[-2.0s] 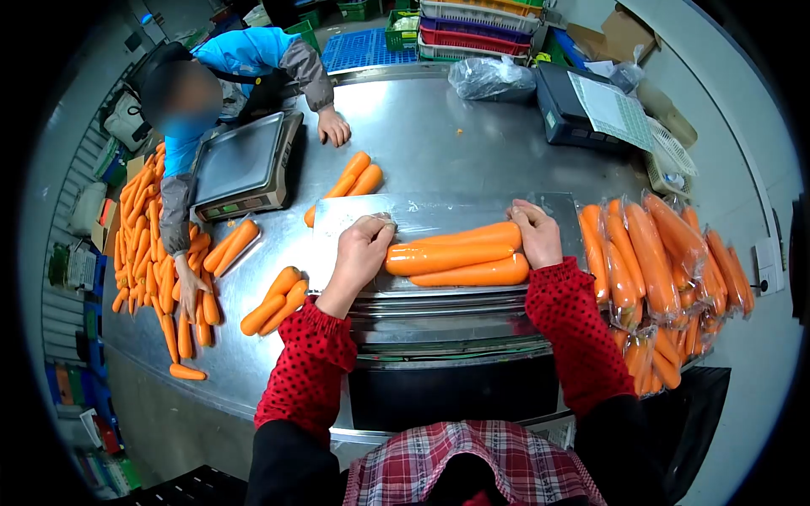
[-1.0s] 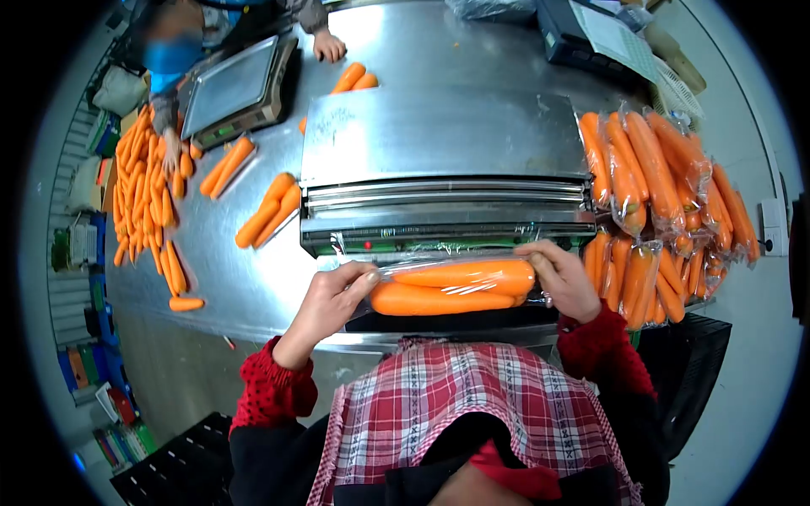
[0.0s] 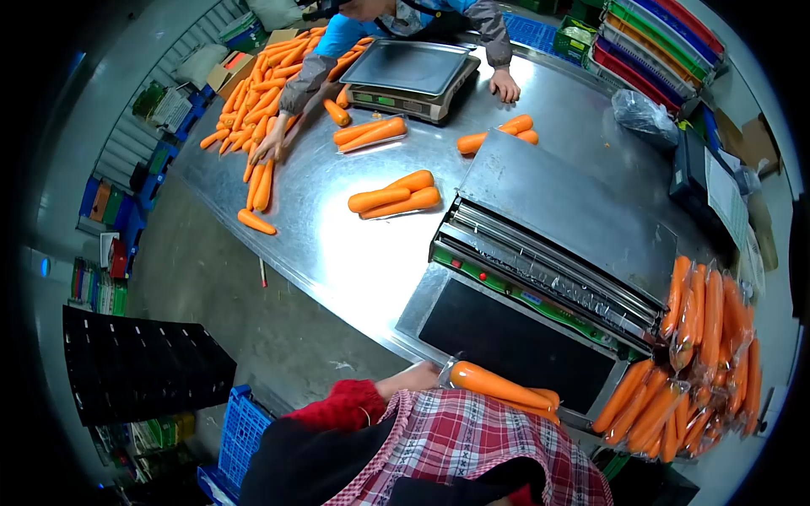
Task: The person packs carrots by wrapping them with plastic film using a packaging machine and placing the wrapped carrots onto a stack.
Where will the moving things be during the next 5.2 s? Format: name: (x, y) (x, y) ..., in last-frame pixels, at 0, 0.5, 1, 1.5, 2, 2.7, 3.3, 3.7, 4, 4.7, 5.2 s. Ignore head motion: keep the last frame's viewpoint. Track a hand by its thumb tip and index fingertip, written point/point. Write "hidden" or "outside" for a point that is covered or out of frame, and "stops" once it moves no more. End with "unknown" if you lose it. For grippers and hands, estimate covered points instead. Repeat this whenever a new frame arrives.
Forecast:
tray of three carrots: (504, 390) (527, 423) (764, 363) hidden hidden hidden hidden hidden hidden hidden hidden
tray of three carrots: (395, 196) (395, 196) (395, 196) (401, 197) (382, 196) (596, 223) (591, 225) (590, 224) (590, 224) (592, 228) (539, 335)
left hand: (444, 375)/(442, 383) (551, 401)/(556, 400) (533, 284)/(532, 274) (394, 216)/(392, 172) (389, 203)/(380, 185) (587, 235)/(599, 193) (578, 203)/(575, 181) (496, 232)/(474, 237) (508, 163)/(508, 185) (538, 180)/(529, 191) (480, 288)/(473, 289)
right hand: (562, 418)/(555, 427) (569, 421)/(551, 406) (755, 364)/(752, 355) (769, 352)/(771, 357) (726, 424)/(728, 425) (624, 213)/(622, 205) (631, 226)/(633, 217) (623, 309)/(629, 321) (695, 288)/(683, 298) (650, 232)/(634, 225) (606, 345)/(594, 343)

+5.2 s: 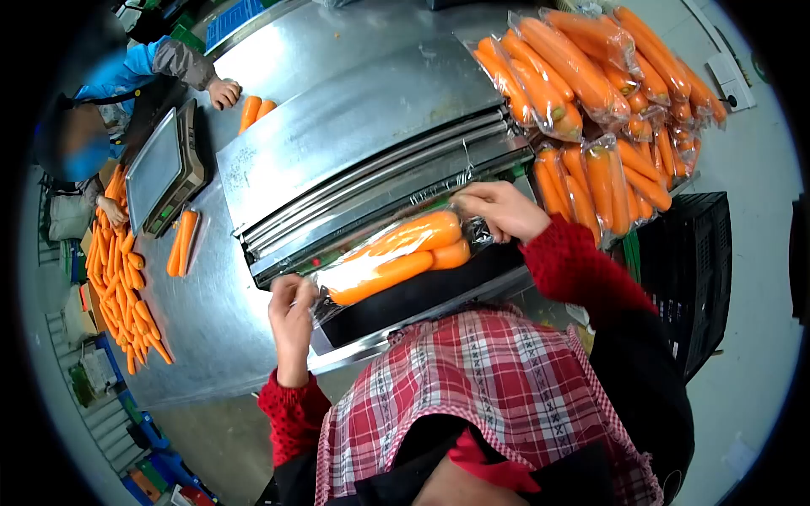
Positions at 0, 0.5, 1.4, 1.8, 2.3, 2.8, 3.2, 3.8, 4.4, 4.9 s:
tray of three carrots: (396, 258) (400, 258) (471, 295) (649, 40) hidden hidden hidden hidden hidden hidden
tray of two carrots: (182, 243) (182, 243) (182, 243) (182, 243) (182, 243) (182, 243) (182, 243) (182, 243) (189, 234) (202, 170)
single carrot: hidden hidden hidden (213, 130) (243, 124) (234, 126) (186, 127) (141, 168) (128, 182) (128, 182)
left hand: (308, 284)/(307, 289) (292, 323)/(305, 335) (450, 278)/(451, 271) (216, 158)/(212, 161) (266, 143)/(237, 119) (260, 140)/(229, 127) (205, 132)/(194, 138) (175, 180)/(153, 183) (198, 249)/(182, 250) (200, 204)/(180, 188)
right hand: (466, 200)/(459, 206) (501, 203)/(499, 212) (561, 259)/(530, 241) (682, 86)/(694, 84) (709, 119)/(710, 126) (649, 112)/(649, 100) (615, 97)/(617, 92) (598, 98)/(601, 89) (526, 97)/(528, 85) (434, 99)/(428, 85)

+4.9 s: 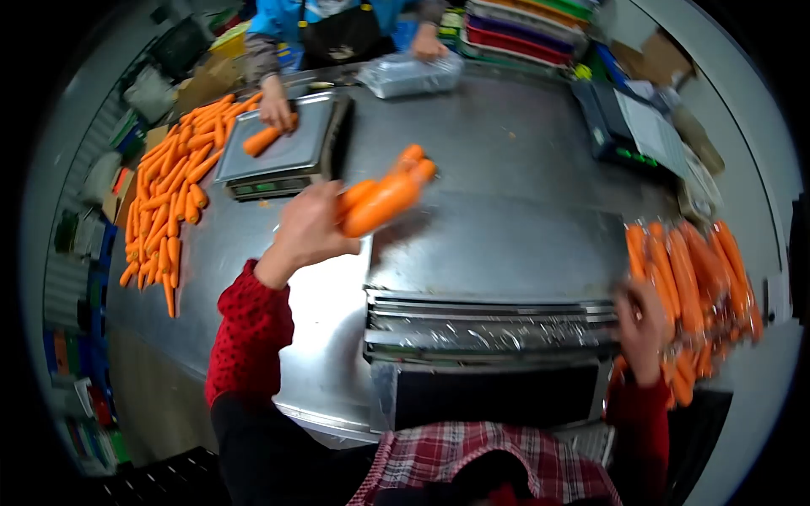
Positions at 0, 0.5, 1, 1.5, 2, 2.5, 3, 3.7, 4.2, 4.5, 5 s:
tray of two carrots: (373, 205) (520, 258) (525, 262) (525, 262) (528, 275) (507, 389) (503, 393) (542, 495) (714, 289) (701, 275) hidden
single carrot: (268, 137) (268, 137) (268, 137) (268, 137) (268, 137) (268, 137) (268, 137) (268, 137) (268, 137) (268, 137) (406, 174)
left hand: (354, 240)/(337, 204) (498, 287)/(491, 219) (424, 326)/(400, 335) (453, 200)/(455, 210) (455, 251)/(456, 257) (419, 384)/(417, 380) (389, 395)/(393, 412) (561, 503)/(565, 493) (516, 381)/(513, 374) (386, 220)/(366, 205) (415, 199)/(394, 167)
right hand: (623, 302)/(627, 291) (556, 268)/(566, 242) (594, 325)/(602, 325) (617, 212)/(606, 216) (596, 263)/(586, 257) (597, 374)/(585, 374) (593, 378)/(585, 385) (574, 467)/(556, 469) (744, 341)/(734, 325) (718, 319)/(722, 317) (717, 331)/(733, 313)

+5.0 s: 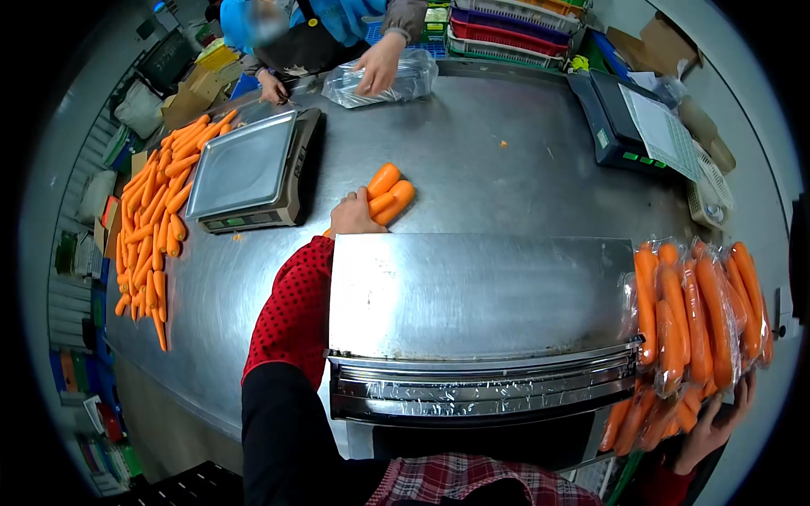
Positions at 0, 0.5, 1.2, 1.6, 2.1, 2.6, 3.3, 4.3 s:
tray of large carrots: (382, 197) (431, 209) (497, 324) (491, 327) (498, 328) (499, 324) (501, 320) (488, 456)
single carrot: (376, 205) (417, 221) (498, 333) (487, 331) (491, 333) (480, 316) (483, 318) (462, 462)
left hand: (389, 232)/(364, 195) (397, 266)/(403, 188) (463, 346)/(440, 300) (457, 353)/(445, 315) (461, 357)/(468, 323) (375, 393)/(347, 396) (417, 277)/(414, 271) (383, 448)/(383, 457)
right hand: (726, 394)/(747, 375) (645, 337)/(666, 303) (553, 316)/(563, 272) (527, 324)/(554, 278) (541, 317)/(556, 278) (597, 386)/(607, 382) (579, 268)/(570, 260) (579, 441)/(571, 441)

